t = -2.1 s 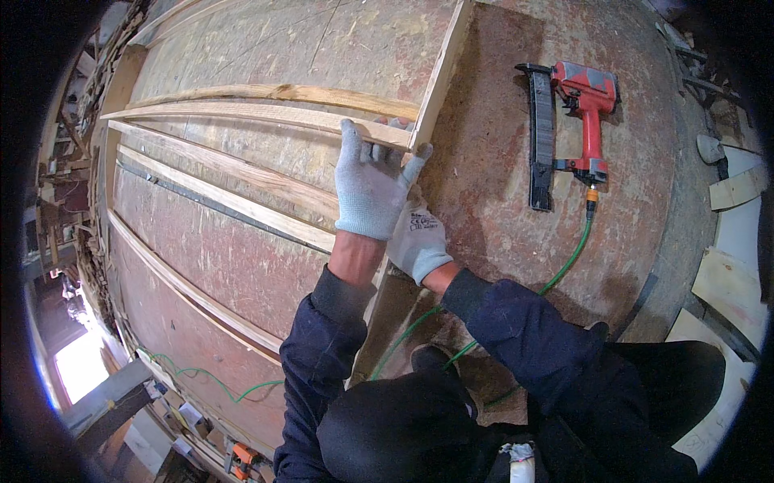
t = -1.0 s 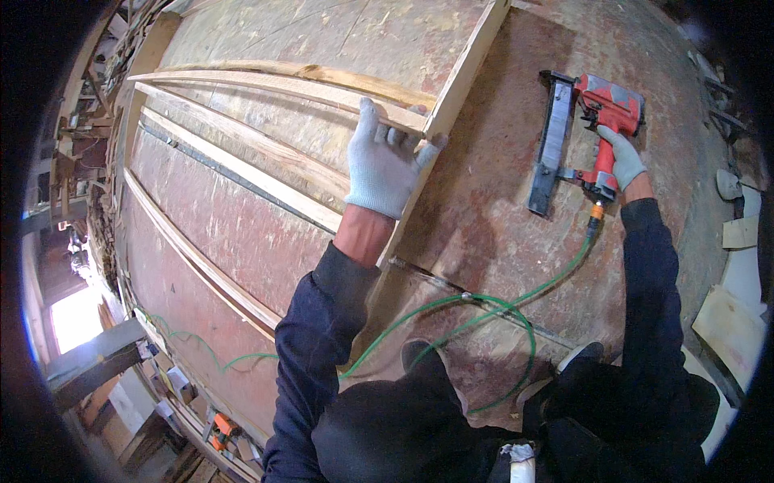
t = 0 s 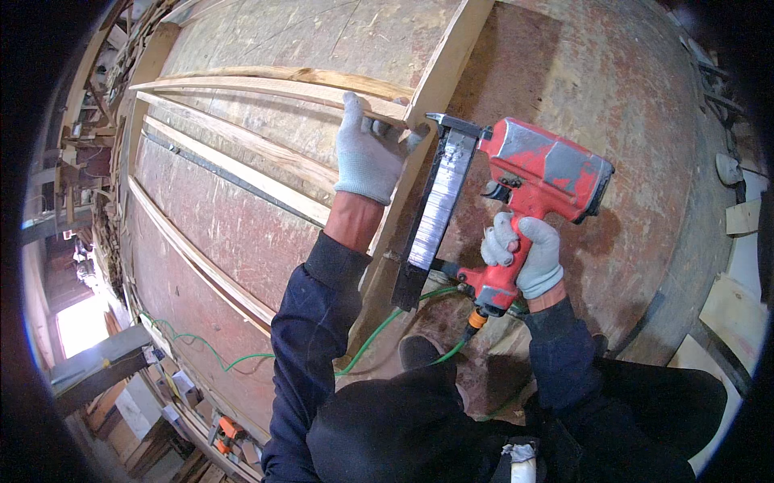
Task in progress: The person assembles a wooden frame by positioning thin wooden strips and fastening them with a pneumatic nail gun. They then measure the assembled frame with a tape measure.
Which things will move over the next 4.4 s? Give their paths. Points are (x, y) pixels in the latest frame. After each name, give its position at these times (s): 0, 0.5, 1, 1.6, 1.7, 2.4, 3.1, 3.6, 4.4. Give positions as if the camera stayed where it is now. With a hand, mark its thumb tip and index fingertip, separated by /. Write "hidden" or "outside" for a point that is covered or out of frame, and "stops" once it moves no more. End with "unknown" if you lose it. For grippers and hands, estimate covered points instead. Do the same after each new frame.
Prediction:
red pneumatic nail gun: (522, 199) (517, 200) (511, 200) (515, 202) (517, 203) (509, 209) (507, 222) (496, 218) (499, 217)
left hand: (346, 94)/(385, 93) (346, 95)/(383, 93) (353, 94)/(386, 101) (318, 91)/(355, 99) (316, 91)/(347, 98) (321, 92)/(342, 97) (324, 91)/(342, 103) (297, 142)/(309, 146) (327, 167)/(329, 175)
right hand: (527, 220)/(519, 240) (520, 227)/(512, 246) (514, 227)/(505, 250) (509, 223)/(501, 248) (508, 224)/(501, 247) (508, 224)/(501, 252) (506, 225)/(492, 251) (519, 205)/(512, 234) (516, 206)/(513, 231)

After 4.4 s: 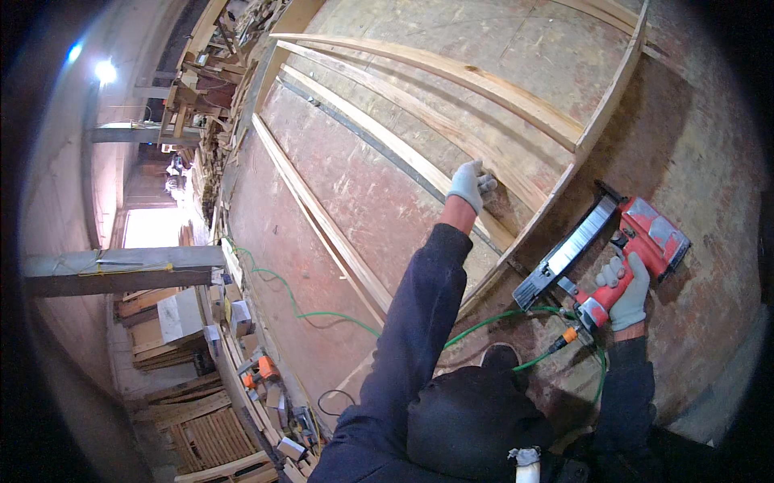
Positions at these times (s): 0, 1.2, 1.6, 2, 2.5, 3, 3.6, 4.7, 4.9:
red pneumatic nail gun: (629, 251) (626, 252) (624, 249) (623, 250) (621, 249) (619, 250) (617, 252) (612, 258) (612, 258)
wide wooden slat: (417, 109) (452, 99) (452, 98) (451, 96) (457, 96) (456, 98) (458, 97) (447, 92) (446, 93)
left hand: (479, 162)/(479, 170) (526, 157)/(533, 166) (530, 157)/(535, 166) (530, 155)/(536, 165) (533, 153)/(540, 164) (531, 153)/(540, 162) (534, 154)/(539, 164) (501, 152)/(521, 154) (498, 152)/(520, 155)
right hand: (634, 251)/(626, 274) (640, 255)/(626, 274) (635, 256)/(623, 282) (634, 258)/(623, 282) (627, 260)/(615, 284) (624, 261)/(613, 284) (617, 264)/(608, 282) (615, 265)/(605, 290) (614, 266)/(603, 291)

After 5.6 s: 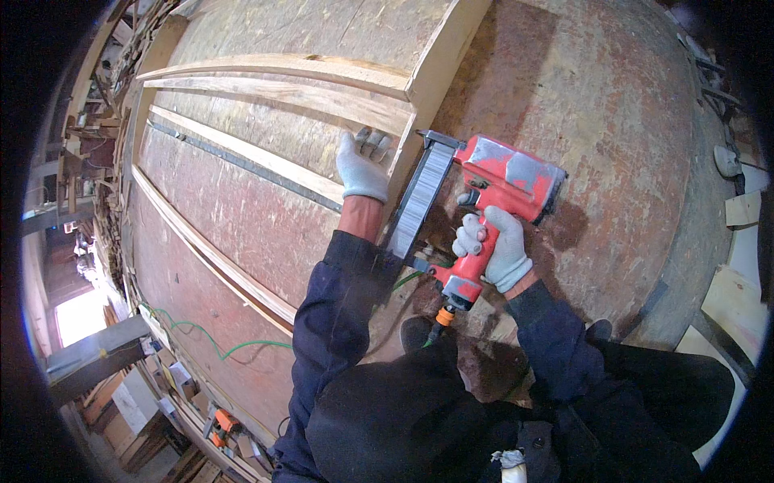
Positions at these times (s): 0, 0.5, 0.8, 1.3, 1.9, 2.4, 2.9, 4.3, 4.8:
red pneumatic nail gun: (487, 199) (569, 123) (572, 109) (576, 106) (638, 95) (628, 117) (634, 95) stops
wide wooden slat: (276, 91) (210, 77) stops
green air hose: (404, 280) (412, 238) (376, 266) (176, 311) (539, 191) stops
left hand: (342, 132)/(367, 128) (400, 214)/(420, 199) (397, 300)/(398, 293) (106, 379)/(137, 372) outside outside outside stops
right hand: (492, 204)/(490, 232) (577, 104)/(570, 119) (582, 88)/(577, 96) (576, 90)/(574, 98) (643, 91)/(643, 103) (637, 118)/(630, 123) (638, 99)/(630, 101) (638, 107)/(627, 103) (639, 101)/(628, 96)

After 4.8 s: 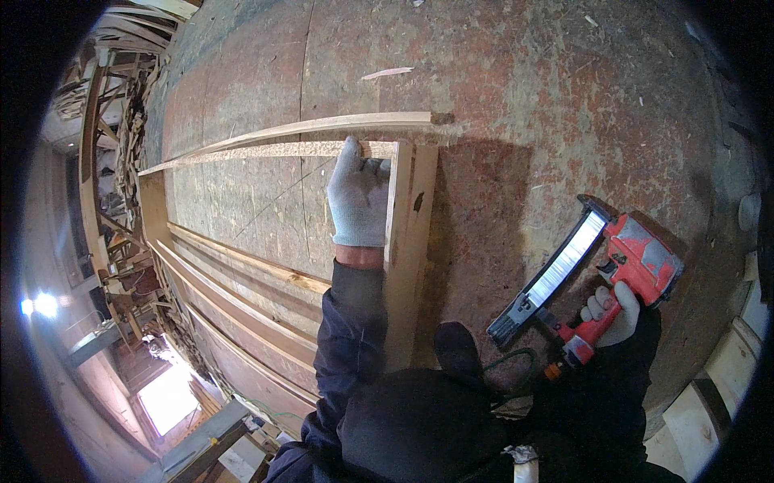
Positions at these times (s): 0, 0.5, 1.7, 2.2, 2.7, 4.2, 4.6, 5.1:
red pneumatic nail gun: (613, 275) (612, 275) (544, 214) (525, 211) (522, 217) (517, 217) stops
left hand: (348, 142)/(364, 145) (344, 142)/(357, 146) (344, 142)/(358, 147) (346, 142)/(362, 146) (345, 151)/(372, 153) (322, 92)/(332, 120) stops
right hand: (624, 282)/(608, 283) (625, 283)/(604, 276) (560, 257)/(551, 277) (538, 251)/(532, 269) (530, 252)/(513, 256) (526, 252)/(512, 267) (527, 255)/(521, 281) (523, 257)/(478, 241)

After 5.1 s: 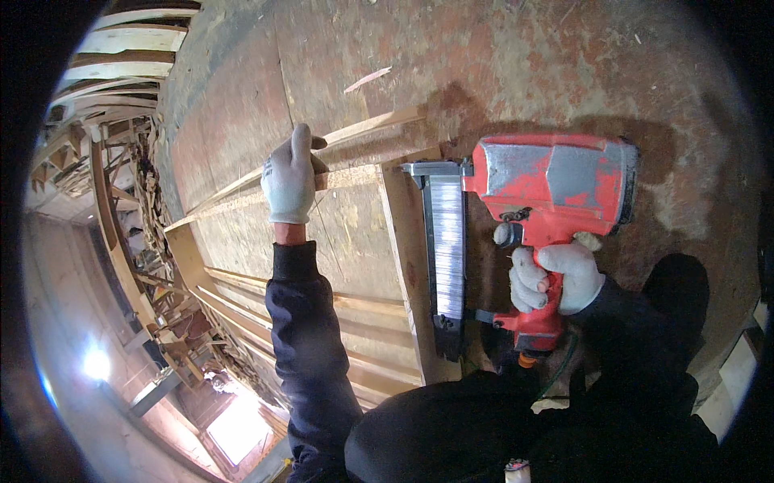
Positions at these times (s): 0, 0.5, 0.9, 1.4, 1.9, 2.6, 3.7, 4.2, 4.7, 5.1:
red pneumatic nail gun: (532, 211) (588, 163) (591, 164) (589, 164) (591, 165) (592, 166) (523, 163) (530, 171) (546, 198) (539, 204)
wide rough-edged wooden slat: (259, 197) (289, 199) stops
thin wooden strip: (327, 138) (327, 138) (305, 148) (316, 160) (312, 164) (315, 157) (320, 158) (323, 161) (325, 164) (328, 167)
left hand: (302, 125)/(321, 143) (376, 203)/(360, 182) (418, 146)/(422, 113) (424, 169)/(429, 146) (418, 166)/(428, 146) (399, 124)/(396, 107) (394, 116)/(391, 103) stops
right hand: (547, 251)/(498, 241) (601, 171)/(598, 200) (599, 174)/(594, 200) (600, 179)/(591, 202) (601, 177)/(593, 202) (607, 188)/(595, 212) (530, 183)/(540, 205) (533, 195)/(536, 211) (556, 218)/(531, 227) (547, 225)/(528, 243)

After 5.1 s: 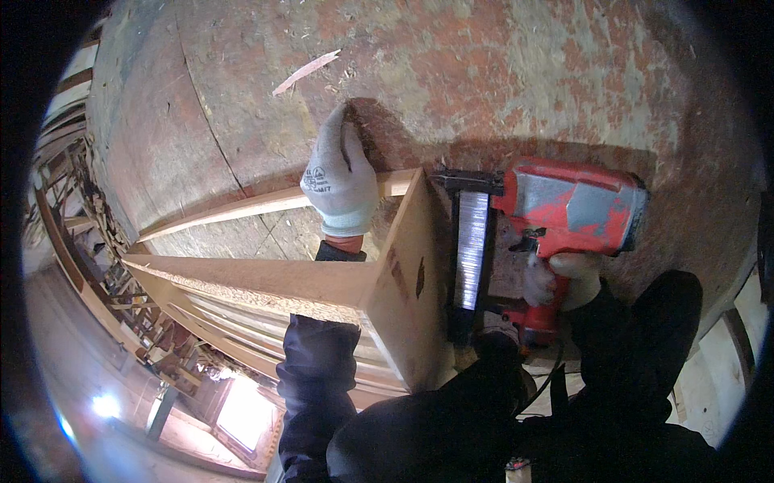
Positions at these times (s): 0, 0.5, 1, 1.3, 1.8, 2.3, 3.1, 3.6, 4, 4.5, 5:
red pneumatic nail gun: (547, 227) (541, 228) (540, 230) (541, 230) (543, 231) (539, 232) (567, 221) (568, 186) (560, 188) (598, 196) (693, 402)
thin wooden strip: (273, 202) (272, 201) (270, 201) (269, 201) (270, 202) (270, 201) (244, 205) (244, 205) (244, 205) (244, 205) hidden
green air hose: (547, 361) (547, 361) (547, 361) (547, 361) (547, 361) (547, 361) (547, 361) (547, 361) (547, 361) (493, 338) (514, 350)
left hand: (347, 127)/(343, 107) (347, 127)/(344, 107) (343, 129)/(342, 109) (342, 128)/(343, 108) (343, 129)/(340, 109) (341, 127)/(341, 109) (348, 121)/(344, 106) (324, 268)/(309, 255) (444, 426)/(438, 424) (503, 357)/(494, 350) (518, 368)/(514, 363)
right hand: (557, 257)/(533, 272) (553, 263)/(534, 270) (547, 267)/(536, 274) (550, 271)/(537, 278) (554, 269)/(540, 281) (549, 270)/(537, 281) (563, 239)/(559, 241) (566, 193)/(570, 199) (555, 186)/(559, 194) (605, 191)/(596, 191) (709, 406)/(704, 408)

